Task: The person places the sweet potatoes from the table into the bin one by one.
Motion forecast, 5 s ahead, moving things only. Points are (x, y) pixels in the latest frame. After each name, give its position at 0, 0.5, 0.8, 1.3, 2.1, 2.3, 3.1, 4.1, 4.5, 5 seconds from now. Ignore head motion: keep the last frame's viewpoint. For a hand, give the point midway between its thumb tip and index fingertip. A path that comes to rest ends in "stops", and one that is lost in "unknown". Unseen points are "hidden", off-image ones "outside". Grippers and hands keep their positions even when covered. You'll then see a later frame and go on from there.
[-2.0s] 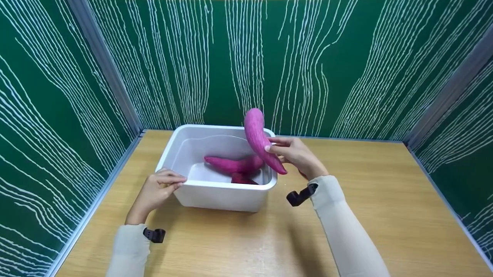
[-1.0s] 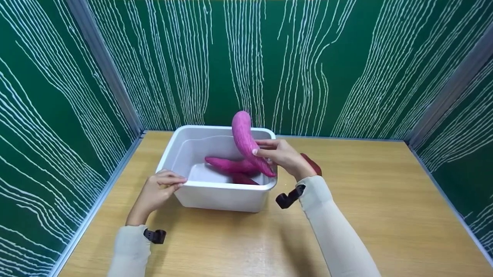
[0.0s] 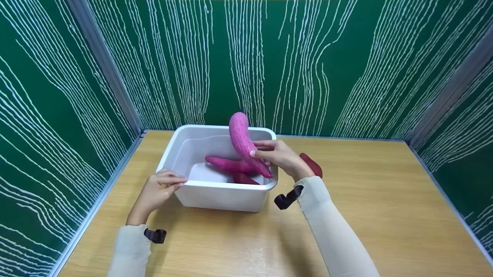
long curved purple sweet potato: (243, 145) (238, 152) (232, 169) stops
right hand: (260, 148) (260, 147) (262, 147) (263, 147) (274, 145) (281, 145) (310, 146) (326, 159) (329, 163) (327, 166)

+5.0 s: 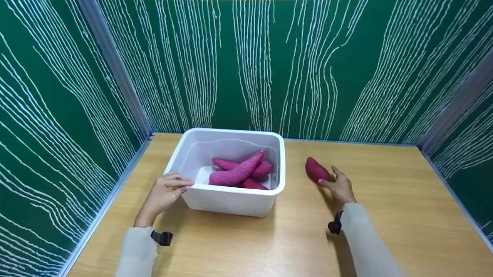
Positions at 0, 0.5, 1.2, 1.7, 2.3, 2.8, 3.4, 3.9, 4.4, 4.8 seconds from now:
short dark red sweet potato: (317, 171) (317, 171) (317, 171) (316, 171) (314, 171) (308, 168) stops
right hand: (336, 171) (332, 171) (333, 174) (333, 174) (329, 173) (324, 172) stops

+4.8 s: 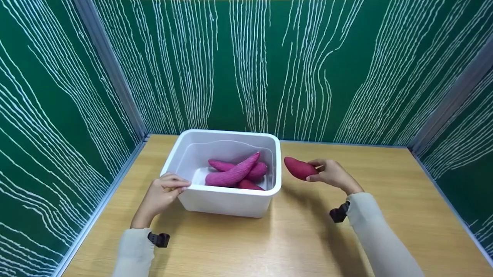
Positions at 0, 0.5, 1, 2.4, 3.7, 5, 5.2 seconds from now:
short dark red sweet potato: (300, 169) (303, 167) (305, 165) (301, 155) (281, 150) (264, 152) (263, 154)
right hand: (317, 170) (319, 169) (321, 166) (317, 155) (299, 151) (282, 153) (280, 155)

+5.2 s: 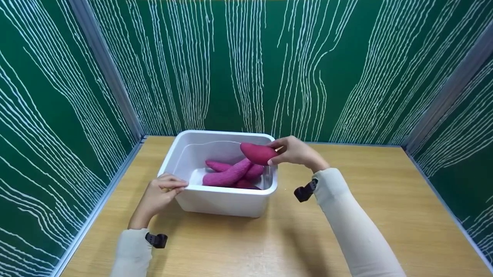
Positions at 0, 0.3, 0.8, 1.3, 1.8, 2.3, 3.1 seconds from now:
short dark red sweet potato: (260, 154) (259, 155) (253, 157) (250, 158) (249, 160) hidden hidden
right hand: (277, 154) (276, 156) (271, 158) (268, 159) (266, 158) (267, 158) (277, 153)

